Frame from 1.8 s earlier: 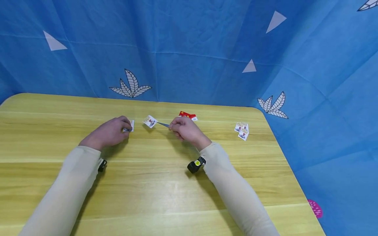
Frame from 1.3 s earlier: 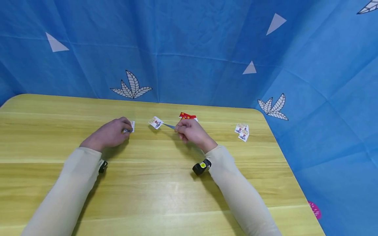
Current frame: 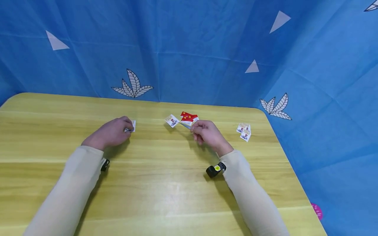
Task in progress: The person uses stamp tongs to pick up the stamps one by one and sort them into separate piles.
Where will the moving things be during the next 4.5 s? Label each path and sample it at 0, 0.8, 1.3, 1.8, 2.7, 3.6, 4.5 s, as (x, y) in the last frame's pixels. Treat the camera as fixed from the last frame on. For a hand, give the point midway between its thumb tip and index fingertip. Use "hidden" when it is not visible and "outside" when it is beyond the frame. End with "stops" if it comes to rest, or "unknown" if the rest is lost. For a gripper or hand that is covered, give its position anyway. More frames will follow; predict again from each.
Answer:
metal stamp tongs: (190, 128) (199, 129) (204, 129) (211, 132) (219, 132) (235, 133) (246, 137)
white illustrated stamp: (172, 121) (183, 121) (188, 121) (195, 122) (204, 122) (220, 122) (231, 125)
right hand: (193, 130) (202, 131) (207, 132) (214, 134) (221, 135) (238, 136) (248, 139)

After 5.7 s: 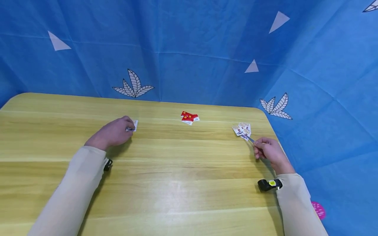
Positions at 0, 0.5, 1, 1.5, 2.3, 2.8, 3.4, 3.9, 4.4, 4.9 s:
metal stamp tongs: (253, 141) (256, 143) (255, 139) (243, 135) (223, 136) (206, 132) (192, 130) (179, 129) (165, 128) (154, 129)
right hand: (254, 144) (258, 146) (257, 142) (245, 137) (225, 138) (208, 135) (195, 133) (184, 132) (169, 130) (158, 131)

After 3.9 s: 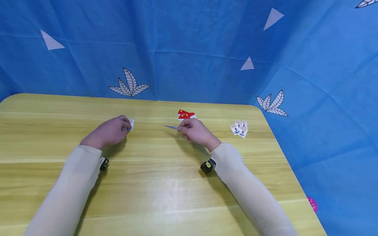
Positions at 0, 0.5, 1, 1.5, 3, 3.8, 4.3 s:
metal stamp tongs: (175, 128) (162, 127) (150, 128) (147, 127) (145, 129) (158, 128) (168, 128)
white illustrated stamp: (129, 125) (129, 125) (129, 125) (129, 125) (130, 125) (141, 124) (151, 123)
left hand: (132, 130) (129, 130) (129, 130) (130, 130) (133, 130) (125, 124) (121, 126)
right hand: (180, 130) (166, 129) (155, 130) (151, 129) (149, 130) (162, 130) (172, 129)

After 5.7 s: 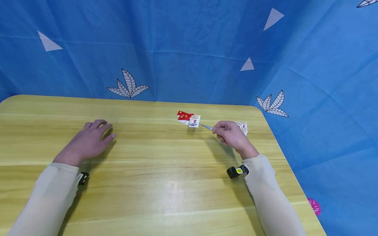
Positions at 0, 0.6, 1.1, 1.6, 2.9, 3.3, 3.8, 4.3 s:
metal stamp tongs: (211, 128) (224, 132) (235, 132) (243, 130) (253, 133) (256, 136) (261, 151) (269, 169)
white illustrated stamp: (194, 121) (208, 124) (220, 124) (229, 121) (235, 123) stops
left hand: (117, 130) (119, 130) (117, 132) (118, 130) (120, 131) (119, 132) (113, 134) (112, 137)
right hand: (214, 130) (227, 133) (237, 135) (245, 132) (254, 135) (257, 139) (262, 155) (270, 167)

